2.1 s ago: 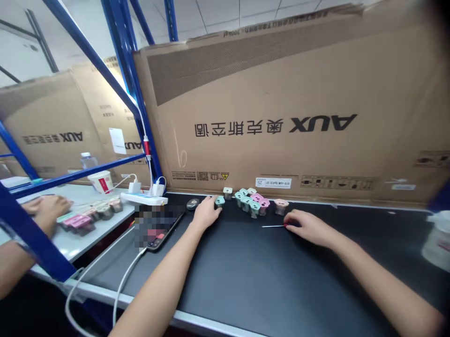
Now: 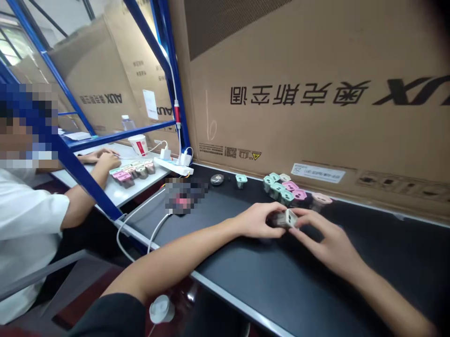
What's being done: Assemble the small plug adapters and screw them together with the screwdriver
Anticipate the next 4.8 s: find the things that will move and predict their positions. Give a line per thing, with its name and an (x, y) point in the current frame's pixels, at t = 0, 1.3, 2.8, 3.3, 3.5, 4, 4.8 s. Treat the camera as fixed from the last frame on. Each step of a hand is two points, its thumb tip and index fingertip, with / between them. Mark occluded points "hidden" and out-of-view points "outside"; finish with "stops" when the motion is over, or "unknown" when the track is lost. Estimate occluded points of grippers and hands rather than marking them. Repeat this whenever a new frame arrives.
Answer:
cream-white adapter body: (289, 219) (300, 212) (297, 211) (282, 194) (282, 193) (279, 197) (282, 205)
smoky transparent adapter cover: (278, 220) (274, 211) (282, 215) (282, 215) (283, 217) (298, 214) (276, 234)
left hand: (285, 234)/(291, 216) (280, 224)/(280, 209) (296, 227)/(299, 200) (282, 204)/(284, 186) (281, 204)/(282, 185) (282, 206)/(281, 192) (288, 217)/(291, 197)
right hand: (293, 230)/(297, 230) (302, 222)/(301, 206) (298, 217)/(300, 207) (292, 223)/(285, 215) (288, 223)/(279, 217) (295, 216)/(293, 212) (283, 245)/(276, 236)

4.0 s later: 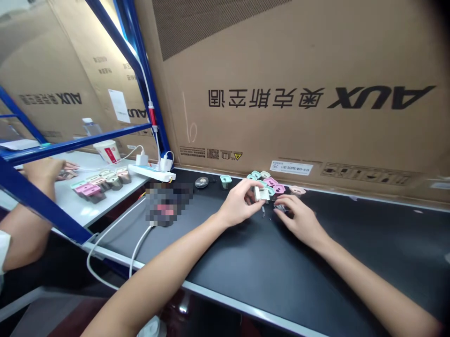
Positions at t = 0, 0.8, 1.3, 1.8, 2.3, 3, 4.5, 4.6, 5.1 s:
cream-white adapter body: (262, 194) (266, 201) (266, 202) (272, 206) (272, 206) (268, 200) (273, 207) (273, 206) (276, 204)
smoky transparent adapter cover: (280, 208) (263, 230) (279, 203) (278, 209) (280, 209) (279, 197) (278, 208) (279, 207) (284, 209)
left hand: (266, 202)/(263, 189) (271, 212)/(272, 193) (273, 217)/(272, 193) (277, 222)/(272, 200) (280, 224)/(274, 201) (286, 214)/(262, 200) (287, 222)/(277, 208) (286, 223)/(275, 199) (287, 217)/(279, 198)
right hand: (277, 209)/(274, 206) (269, 238)/(262, 231) (286, 215)/(281, 203) (282, 216)/(273, 203) (283, 215)/(275, 204) (271, 219)/(278, 188) (278, 221)/(278, 203) (279, 220)/(278, 203) (289, 213)/(280, 206)

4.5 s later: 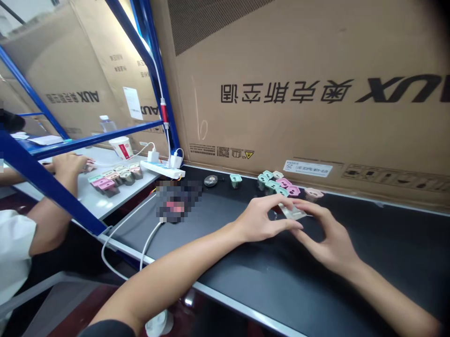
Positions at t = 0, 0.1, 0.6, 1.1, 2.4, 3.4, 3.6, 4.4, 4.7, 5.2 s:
cream-white adapter body: (288, 211) (289, 209) (292, 207) (273, 188) (279, 197) (278, 199) (281, 206) (288, 214) stops
smoky transparent adapter cover: (297, 213) (298, 212) (302, 215) (279, 213) hidden hidden hidden hidden hidden hidden
left hand: (305, 229)/(293, 212) (304, 229)/(291, 203) (305, 224)/(295, 202) (279, 197)/(271, 184) (286, 207)/(280, 191) (280, 209)/(277, 195) (281, 216)/(281, 202) (288, 224)/(293, 210) stops
right hand: (294, 226)/(295, 206) (294, 225)/(295, 207) (306, 218)/(296, 211) (287, 220)/(274, 216) (278, 218)/(275, 218) (297, 208)/(294, 209) (301, 208)/(297, 210) (296, 214)/(298, 219) (295, 216)/(297, 219) (298, 221)/(298, 223)

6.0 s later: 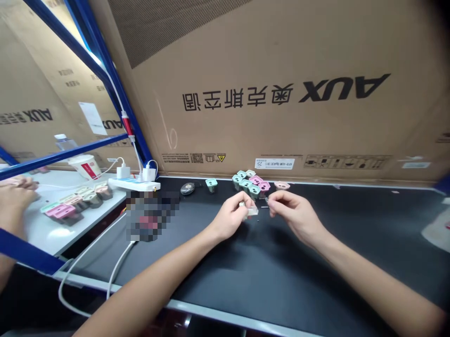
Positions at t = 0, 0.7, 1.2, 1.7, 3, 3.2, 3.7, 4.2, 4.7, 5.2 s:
cream-white adapter body: (250, 210) (246, 214) (244, 213) (244, 213) (243, 214) (243, 214) (239, 213) (247, 210) (250, 210) (258, 210)
small metal strip: (266, 199) (262, 206) (262, 207) (260, 211) (261, 210) (261, 210) (259, 210) (262, 207) stops
left hand: (252, 208)/(250, 211) (265, 209)/(260, 209) (263, 208)/(260, 209) (260, 213)/(260, 214) (259, 212)/(258, 214) (259, 214)/(257, 215) (240, 189)/(241, 198) (265, 218)/(249, 204) (257, 218)/(259, 197) (263, 221)/(263, 205)
right hand: (267, 203)/(270, 205) (264, 206)/(266, 210) (263, 207)/(265, 210) (265, 212)/(266, 214) (262, 212)/(266, 214) (262, 213)/(266, 215) (262, 212)/(265, 214) (265, 210)/(267, 211) (267, 212)/(269, 213) (266, 211)/(269, 215)

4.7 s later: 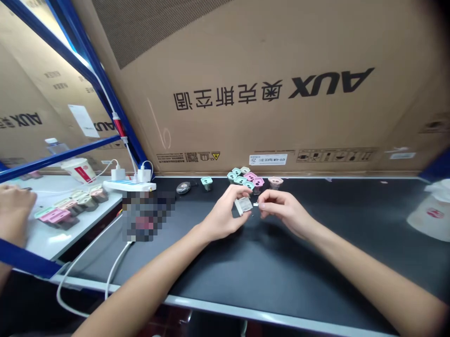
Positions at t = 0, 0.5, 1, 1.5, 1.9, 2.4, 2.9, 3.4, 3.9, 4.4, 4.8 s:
cream-white adapter body: (243, 205) (250, 205) (249, 204) (250, 204) (251, 202) (252, 201) (253, 200) (253, 203) stops
left hand: (250, 213)/(251, 193) (255, 215)/(255, 200) (247, 212)/(253, 199) (248, 208)/(255, 198) (248, 208)/(255, 200) (249, 208)/(256, 203) (251, 211)/(257, 206) (253, 215)/(257, 209) (253, 216)/(258, 211) stops
right hand: (259, 206)/(261, 208) (257, 205)/(261, 209) (257, 204)/(261, 209) (255, 205)/(259, 209) (253, 205)/(258, 209) (252, 208)/(261, 207) (254, 203)/(253, 200) stops

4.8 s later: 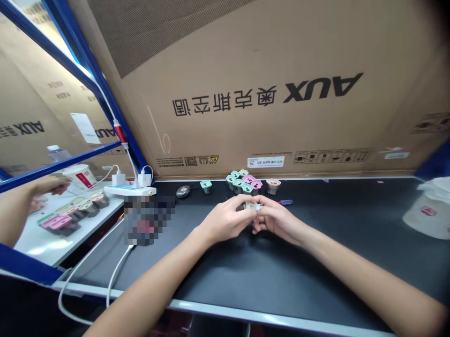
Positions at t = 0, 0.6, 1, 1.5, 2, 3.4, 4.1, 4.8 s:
cream-white adapter body: (252, 207) (252, 207) (252, 205) (249, 202) (248, 201) (246, 199) (245, 198) (239, 192)
left hand: (251, 218)/(257, 214) (251, 218)/(257, 213) (249, 217)/(258, 211) (246, 211)/(253, 206) (246, 212)/(252, 208) (246, 210)/(249, 207) (244, 209)/(247, 205) (238, 202)/(241, 199)
right hand: (251, 209)/(249, 206) (252, 211)/(251, 211) (252, 209)/(252, 209) (253, 204)/(253, 199) (253, 209)/(256, 202) (257, 208)/(254, 207) (258, 209)/(253, 204) (280, 185)/(282, 184)

